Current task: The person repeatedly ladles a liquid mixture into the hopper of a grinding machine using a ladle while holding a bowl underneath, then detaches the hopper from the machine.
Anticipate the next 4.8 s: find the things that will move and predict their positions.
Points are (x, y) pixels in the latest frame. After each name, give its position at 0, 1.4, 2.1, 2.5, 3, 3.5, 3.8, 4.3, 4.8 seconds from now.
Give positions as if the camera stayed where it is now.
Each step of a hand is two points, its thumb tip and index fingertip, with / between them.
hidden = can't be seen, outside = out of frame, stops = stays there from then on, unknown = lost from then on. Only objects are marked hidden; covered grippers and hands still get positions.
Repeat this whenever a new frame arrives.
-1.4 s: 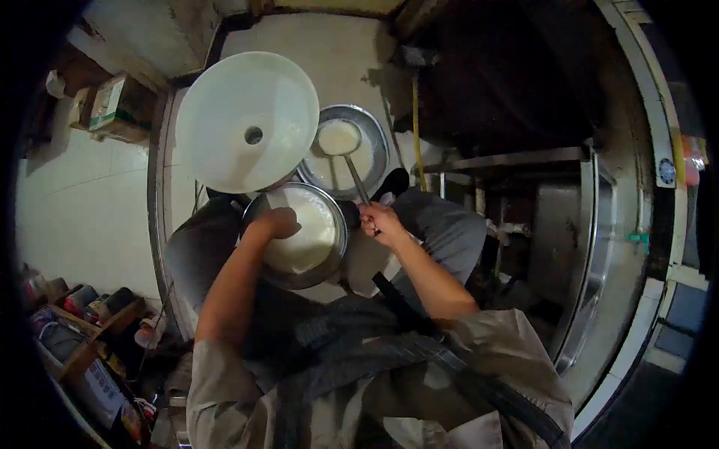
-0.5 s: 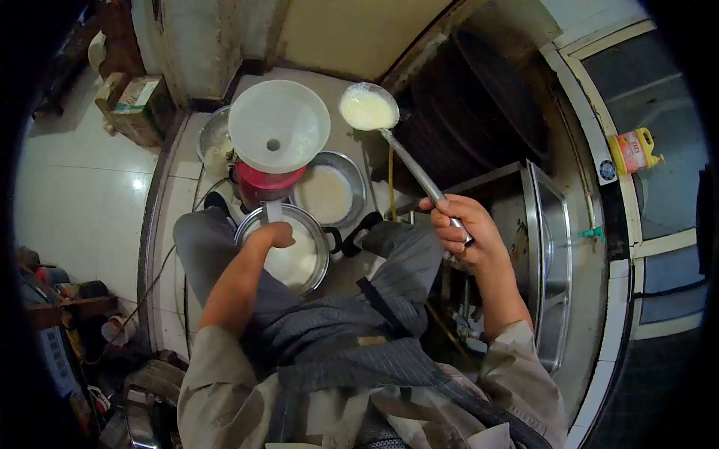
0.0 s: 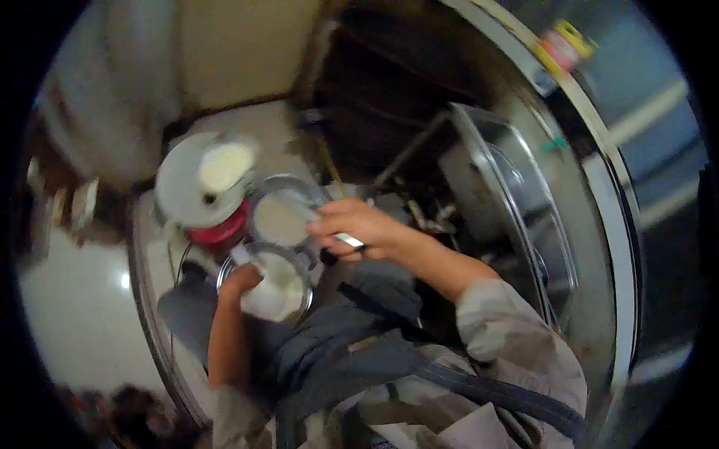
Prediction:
long-handled steel ladle: (256, 187) (246, 188) (245, 182) (246, 181) (246, 181) (245, 187) (294, 153) (306, 207) (285, 198)
left hand: (258, 279)/(257, 275) (263, 281)/(258, 281) (262, 281)/(258, 280) (262, 279)/(259, 282) (262, 280)/(259, 281) (265, 281)/(261, 282) (269, 278)/(264, 281) (273, 270)/(270, 272) (276, 269)/(273, 271)
right hand: (313, 226)/(321, 236) (309, 240)/(320, 247) (313, 241)/(309, 239) (312, 243)/(313, 242) (314, 251)/(315, 248) (326, 259)/(322, 243) (324, 239)/(324, 231) (309, 240)/(317, 240) (293, 229)/(295, 231)

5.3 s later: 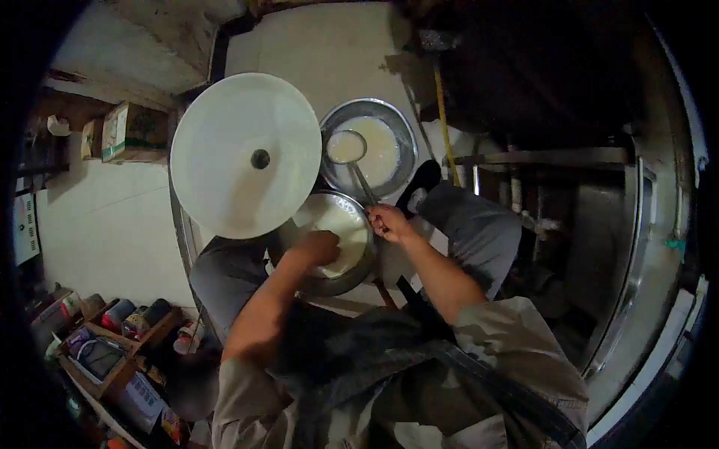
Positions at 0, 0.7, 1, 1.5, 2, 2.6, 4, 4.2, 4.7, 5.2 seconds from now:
long-handled steel ladle: (353, 164) (414, 193) (417, 222) (280, 283) (285, 273) (296, 269) (304, 249) (308, 242) (316, 212) (391, 150)
left hand: (336, 251)/(330, 248) (326, 246)/(320, 238) (325, 252)/(321, 246) (320, 256)/(319, 250) (319, 258)/(321, 252) (319, 256)/(320, 250) (321, 256)/(321, 251) (320, 258)/(321, 253) (321, 261)/(322, 255) (331, 262)/(325, 258)
right hand: (370, 210)/(370, 211) (457, 265)/(449, 263) (502, 328)/(479, 320) (425, 379)/(407, 361) (409, 371)/(402, 352) (421, 372)/(411, 353) (416, 363)/(411, 340) (416, 360)/(412, 337) (412, 344)/(413, 321) (422, 301)/(421, 282)

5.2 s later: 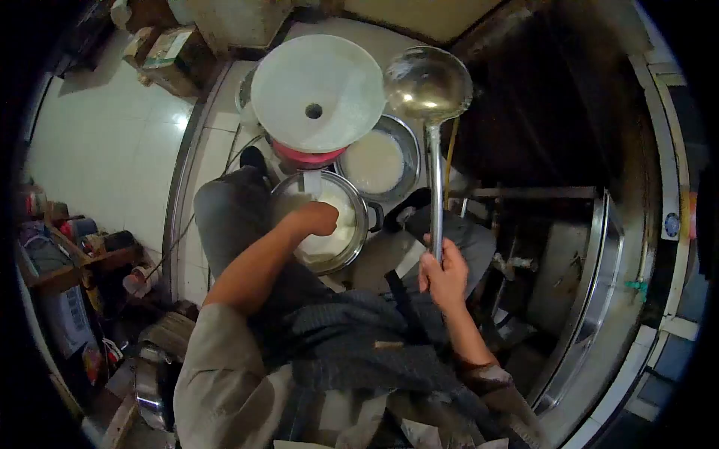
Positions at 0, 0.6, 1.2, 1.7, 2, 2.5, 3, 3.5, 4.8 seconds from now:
long-handled steel ladle: (433, 127) (404, 165) (367, 153) (389, 159) (433, 154) (434, 120) (370, 137) (370, 140) (425, 149)
left hand: (332, 227)/(325, 224) (339, 221)/(332, 218) (342, 226)/(337, 222) (333, 218)/(328, 216) (328, 218)/(323, 215) (324, 225)/(321, 220) (321, 224)/(322, 220) (320, 224)/(321, 221) (321, 217)/(317, 216)
right hand: (424, 254)/(424, 240) (389, 198)/(394, 200) (367, 192)/(368, 195) (391, 213)/(390, 211) (438, 219)/(437, 222) (488, 246)/(470, 242) (430, 262)/(420, 255) (427, 266)/(419, 258) (417, 267)/(424, 266)

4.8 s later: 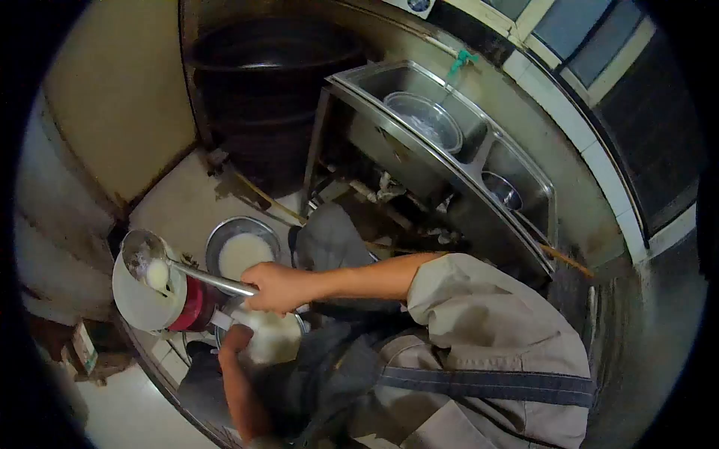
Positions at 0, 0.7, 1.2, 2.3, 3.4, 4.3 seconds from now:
long-handled steel ladle: (171, 264) (181, 222) (239, 227) (241, 219) (234, 255) (225, 232)
steel basin of pale mixture: (243, 253) (243, 253) (243, 253) (250, 270) (243, 257) (243, 257)
left hand: (248, 333)/(248, 334) (256, 333)/(254, 335) (247, 295)/(248, 293) (245, 309)/(244, 311) (256, 322)/(256, 321) (253, 332)/(251, 327)
right hand: (251, 307)/(259, 300) (267, 282)/(265, 274) (265, 252)/(270, 252) (260, 246)/(263, 247) (256, 271)/(259, 273) (275, 252)/(277, 255)

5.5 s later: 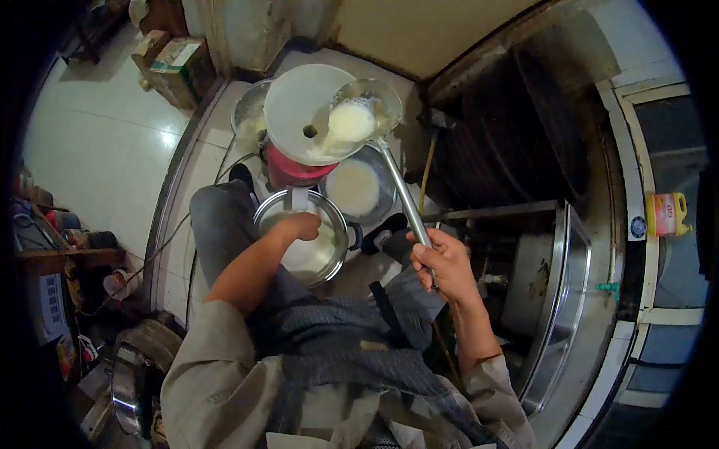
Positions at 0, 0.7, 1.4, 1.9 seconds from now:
long-handled steel ladle: (382, 144) (378, 146) (419, 154) (383, 185)
left hand: (313, 234)/(312, 230) (314, 234)/(312, 231) (311, 238)/(311, 232) (290, 210)/(288, 208)
right hand: (418, 249)/(409, 239) (410, 260)/(409, 245) (405, 242)/(405, 236) (381, 221)/(383, 220)

